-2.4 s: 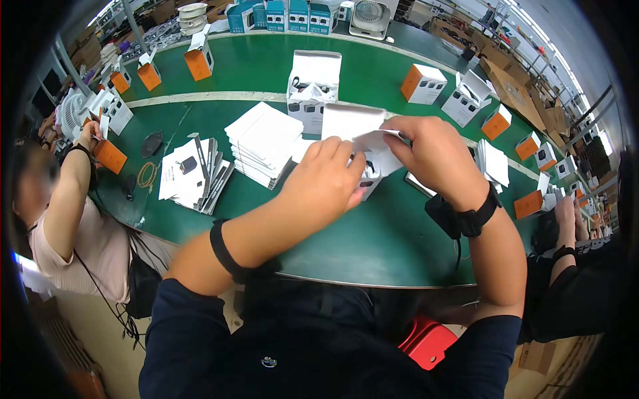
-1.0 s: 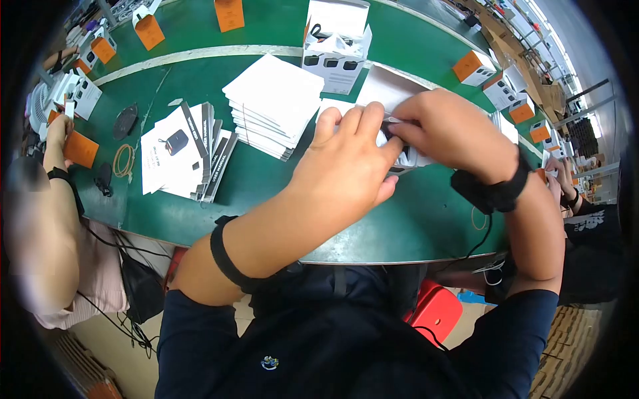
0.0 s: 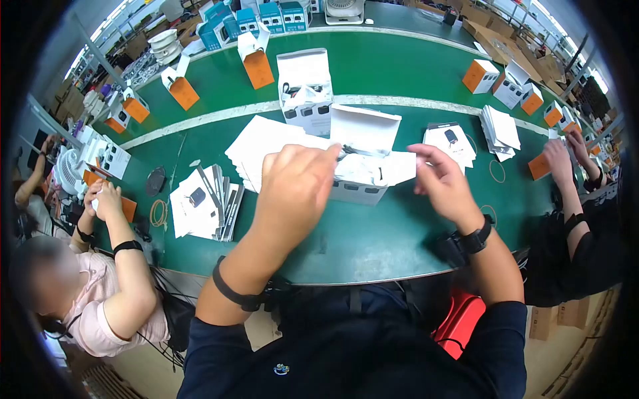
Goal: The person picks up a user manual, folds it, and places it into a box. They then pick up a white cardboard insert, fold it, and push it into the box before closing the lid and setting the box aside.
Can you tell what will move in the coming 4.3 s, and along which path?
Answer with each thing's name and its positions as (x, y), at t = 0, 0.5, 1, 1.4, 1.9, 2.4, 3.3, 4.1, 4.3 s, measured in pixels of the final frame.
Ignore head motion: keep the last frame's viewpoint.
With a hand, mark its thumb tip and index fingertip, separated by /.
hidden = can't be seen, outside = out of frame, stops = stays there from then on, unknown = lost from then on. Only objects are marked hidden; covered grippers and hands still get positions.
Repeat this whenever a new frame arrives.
white and orange product box: (359, 172) (346, 165) (368, 163) (363, 161) (354, 159) (412, 65) (456, 79) stops
white and orange product box: (257, 63) (257, 63) (257, 63) (257, 63) (257, 63) (257, 63) (377, 61) (333, 159) (333, 159)
user manual booklet: (448, 143) (448, 143) (448, 143) (448, 143) (448, 143) (433, 135) (452, 119) (472, 146) (402, 166)
left hand: (329, 171)/(335, 149) (269, 169)/(269, 150) (348, 162)/(339, 147) (352, 165)/(360, 140) (351, 181)/(370, 156) (400, 69)/(389, 46) (360, 41)/(352, 34) (376, 189)/(361, 143) (407, 220)/(402, 154)
right hand: (415, 163)/(408, 150) (365, 152)/(355, 157) (380, 148)/(367, 140) (382, 166)/(376, 147) (378, 181)/(369, 162) (435, 143)/(450, 131) (451, 120)/(448, 118) (493, 154)/(481, 134) (426, 155)/(422, 142)

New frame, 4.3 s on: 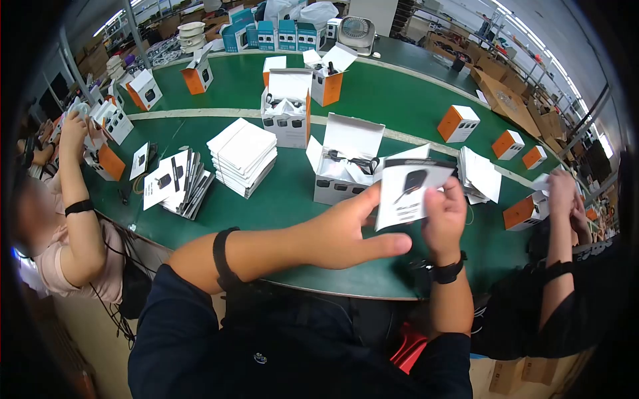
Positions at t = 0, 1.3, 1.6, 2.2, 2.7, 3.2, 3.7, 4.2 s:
white and orange product box: (344, 172) (322, 163) (336, 168) (327, 161) (325, 169) (312, 165) (328, 170) (327, 172)
user manual booklet: (409, 192) (398, 149) (362, 147) (343, 153) hidden hidden hidden hidden
left hand: (404, 243)/(409, 184) (337, 163)/(333, 144) (338, 188)/(334, 154) (327, 196)/(328, 159) (327, 197)/(329, 159) (277, 156)/(286, 128) (325, 155)/(337, 135) (320, 172)/(336, 163)
right hand: (429, 190)/(428, 178) (403, 159)/(405, 152) (375, 152)/(376, 142) (342, 156)/(346, 151) (345, 153)/(348, 155) (399, 157)/(396, 148) (346, 161)/(347, 139) (350, 187)/(345, 170)

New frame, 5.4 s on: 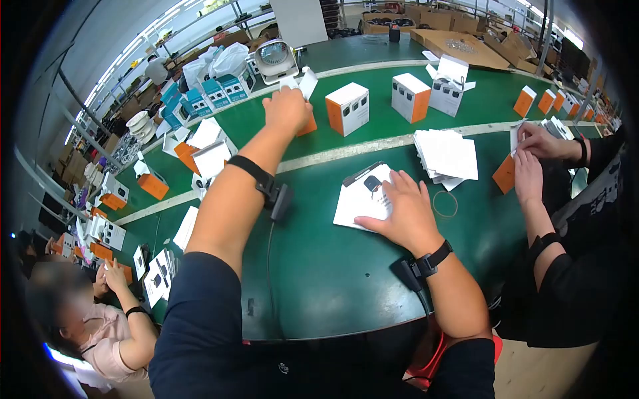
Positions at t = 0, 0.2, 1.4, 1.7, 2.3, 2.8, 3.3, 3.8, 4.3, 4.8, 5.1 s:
white and orange product box: (303, 110) (303, 112) (234, 243) (234, 243) (234, 243) (234, 243) (263, 243) (256, 236) (253, 234) (261, 245) (241, 248)
user manual booklet: (365, 196) (364, 197) (315, 228) (279, 266) (273, 294) (277, 300) (235, 226) (244, 229) hidden hidden hidden
left hand: (305, 99)/(299, 92) (295, 102)/(293, 101) (265, 273)/(273, 242) (261, 276)/(277, 287) (256, 287)/(277, 282) (267, 298)/(275, 289) (266, 251)/(257, 229) (265, 254)/(261, 236) (267, 256)/(259, 239) (263, 258)/(259, 239) (218, 254)/(213, 234)
right hand: (368, 213)/(388, 184) (364, 221)/(382, 191) (360, 229)/(355, 224) (311, 277)/(311, 259) (298, 287)/(288, 269) (286, 297)/(285, 289) (254, 218)/(256, 206) (273, 227)/(271, 222) (270, 229)/(271, 226) (266, 224)/(278, 222) (330, 217)/(330, 207)

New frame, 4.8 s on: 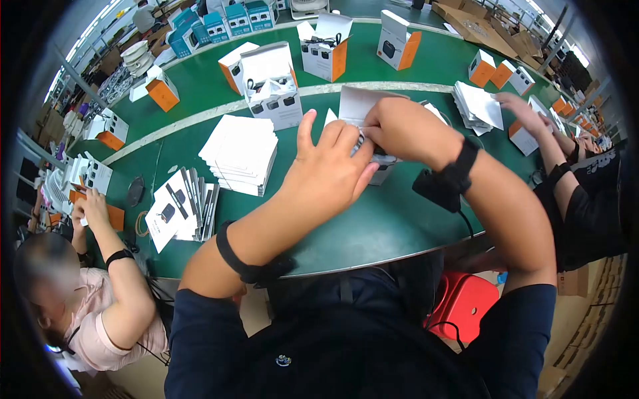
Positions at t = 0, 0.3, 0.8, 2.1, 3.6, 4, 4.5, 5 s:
white and orange product box: (373, 152) (371, 148) (381, 158) (375, 45) (451, 52) stops
white and orange product box: (324, 54) (324, 54) (324, 54) (324, 54) (324, 54) (324, 54) (324, 54) (361, 129)
user manual booklet: (433, 124) (433, 124) (433, 124) (420, 126) (458, 104) (419, 179) (393, 188) (399, 174)
bundled black cable: hidden hidden hidden hidden (306, 167) (306, 167) (331, 147) (363, 122)
left hand: (367, 169)/(366, 147) (327, 157)/(330, 129) (365, 165)/(376, 132) (369, 43)/(360, 31) (399, 179)/(396, 173) (405, 193)/(405, 181) (328, 181)/(331, 155) (344, 131)/(349, 112)
right hand: (367, 133)/(376, 135) (438, 134)/(430, 128) (387, 142)/(381, 115) (426, 128)/(438, 116) (475, 108)/(464, 105) (432, 183)/(426, 171) (402, 183)/(394, 176) (411, 169)/(404, 163)

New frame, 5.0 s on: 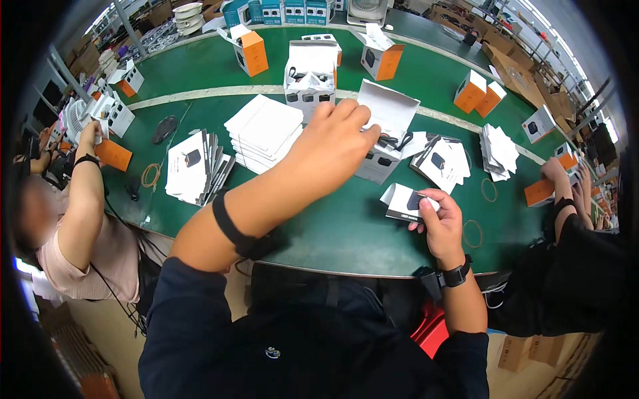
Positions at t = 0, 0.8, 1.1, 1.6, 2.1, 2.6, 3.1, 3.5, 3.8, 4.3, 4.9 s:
white and orange product box: (381, 148) (391, 140) (388, 142) (386, 139) (385, 139) (386, 138) (383, 130) (372, 128) (373, 129) (373, 139) (379, 134)
user manual booklet: (407, 203) (413, 112) (395, 118) (382, 124) (383, 123) hidden hidden hidden hidden hidden hidden
bundled black cable: (387, 142) (402, 137) (388, 140) (389, 145) (386, 148) hidden hidden hidden hidden (387, 137) (387, 137)
left hand: (366, 145)/(376, 128) (387, 160)/(381, 133) (384, 163)/(377, 130) (385, 166)/(379, 132) (380, 167)/(375, 135) (379, 166)/(373, 138) (374, 166)/(364, 143) (369, 160)/(363, 141) (370, 163)/(366, 143) (364, 153)/(368, 137) (360, 145)/(365, 130)
right hand: (421, 202)/(416, 194) (437, 109)/(439, 101) (411, 120)/(409, 110) (405, 123)/(402, 118) (400, 130)/(400, 126) (398, 122)/(400, 121) (357, 112)/(393, 149) (365, 119)/(385, 132) (363, 120)/(386, 136) (371, 123)/(391, 134) (429, 129)/(418, 126)

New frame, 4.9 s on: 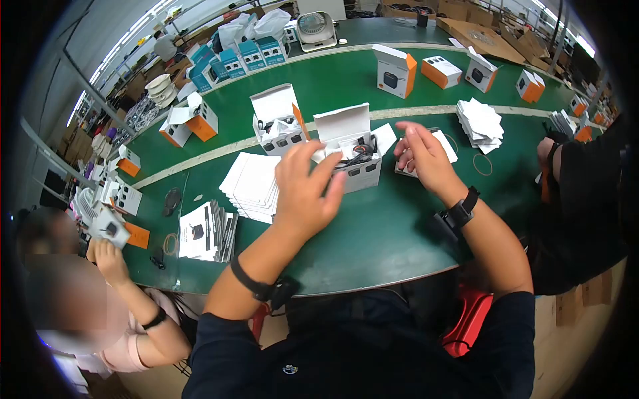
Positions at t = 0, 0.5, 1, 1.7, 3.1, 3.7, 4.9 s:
white and orange product box: (351, 158) (354, 163) (358, 165) (367, 127) (415, 70) stops
white and orange product box: (202, 120) (202, 120) (202, 120) (202, 120) (311, 84) (358, 154) (309, 156)
user manual booklet: (424, 154) (424, 154) (424, 154) (424, 154) (446, 114) (450, 114) (338, 222)
left hand: (337, 174)/(337, 159) (343, 157)/(339, 141) (347, 166)/(356, 149) (361, 137)/(355, 108) (304, 73)/(300, 73) (341, 178)/(336, 169) (334, 223)/(336, 214)
right hand: (402, 132)/(394, 132) (365, 153)/(358, 140) (378, 168)/(365, 146) (415, 139)/(416, 118) (455, 115)/(450, 111) (460, 111)/(452, 101) (349, 218)/(347, 218)

